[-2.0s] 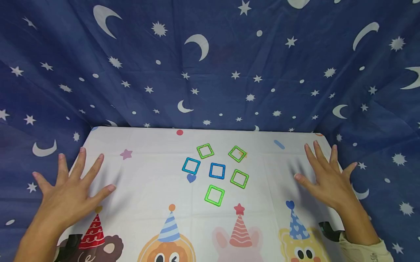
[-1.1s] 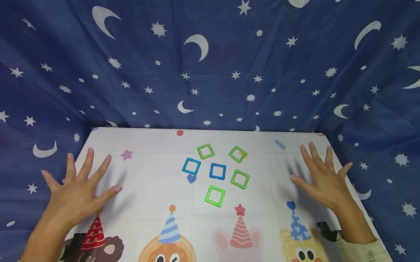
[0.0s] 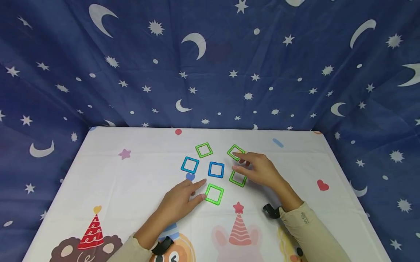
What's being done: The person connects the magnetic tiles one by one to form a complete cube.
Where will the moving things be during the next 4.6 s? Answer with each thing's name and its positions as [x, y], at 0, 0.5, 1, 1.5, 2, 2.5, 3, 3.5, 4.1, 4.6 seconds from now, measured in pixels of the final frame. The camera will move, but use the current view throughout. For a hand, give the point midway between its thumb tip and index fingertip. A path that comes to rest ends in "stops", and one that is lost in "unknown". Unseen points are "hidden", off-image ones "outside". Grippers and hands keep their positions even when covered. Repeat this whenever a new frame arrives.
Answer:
right hand: [232, 161] [219, 165] [216, 166] [217, 166] [220, 165] [223, 166] [220, 172] [219, 177] [217, 178] [216, 177]

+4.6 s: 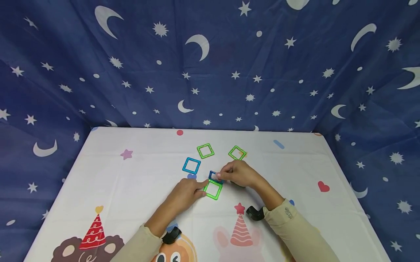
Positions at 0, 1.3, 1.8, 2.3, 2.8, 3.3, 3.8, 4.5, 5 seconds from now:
green square magnetic tile: [239, 182] [239, 182] [239, 182] [239, 182] [239, 182] [239, 182] [240, 179] [237, 176] [230, 172]
left hand: [207, 187] [204, 182] [205, 179] [204, 184] [209, 187] stops
right hand: [217, 178] [215, 173] [214, 173] [212, 175] [211, 174] [220, 170] [241, 171] [242, 174] [232, 169]

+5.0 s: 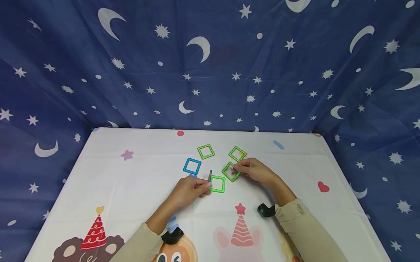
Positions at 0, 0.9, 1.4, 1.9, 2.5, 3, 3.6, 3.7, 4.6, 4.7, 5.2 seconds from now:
dark blue square magnetic tile: [210, 178] [210, 177] [210, 177] [210, 177] [210, 178] [208, 179] [208, 181] [208, 181] [211, 190] stops
green square magnetic tile: [231, 172] [220, 168] [219, 171] [218, 171] [218, 173] [215, 173] [214, 173] stops
right hand: [232, 169] [220, 168] [221, 170] [221, 170] [222, 171] [220, 170] [219, 170] [219, 170] [217, 173] [217, 173] [222, 164]

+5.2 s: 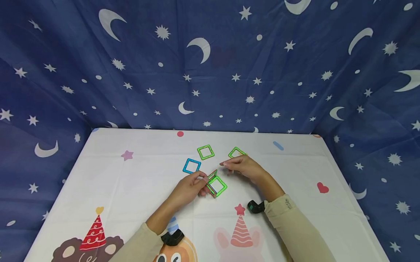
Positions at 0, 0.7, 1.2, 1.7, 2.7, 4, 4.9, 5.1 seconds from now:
green square magnetic tile: [237, 153] [237, 155] [238, 156] [236, 155] [222, 168] [218, 171] stops
right hand: [222, 165] [239, 150] [240, 153] [238, 154] [223, 168] [220, 172] stops

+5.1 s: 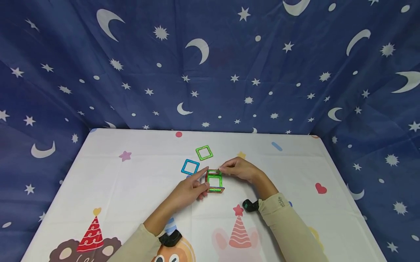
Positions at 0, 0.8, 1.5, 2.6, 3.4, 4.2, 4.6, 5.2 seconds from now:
green square magnetic tile: [204, 153] [204, 153] [204, 153] [208, 155] [230, 161] [226, 180] stops
right hand: [218, 171] [218, 172] [217, 163] [211, 155] [233, 163] [227, 184] [223, 185] [220, 184]

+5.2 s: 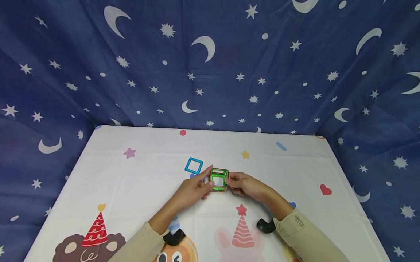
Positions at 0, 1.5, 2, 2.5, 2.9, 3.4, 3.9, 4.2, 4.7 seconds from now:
light blue square magnetic tile: [194, 165] [194, 165] [194, 165] [194, 166] [203, 157] [227, 151] [224, 168] [221, 174] [220, 176]
right hand: [224, 183] [205, 154] [191, 159] [193, 159] [207, 151] [234, 151] [232, 166] [228, 169] [225, 171]

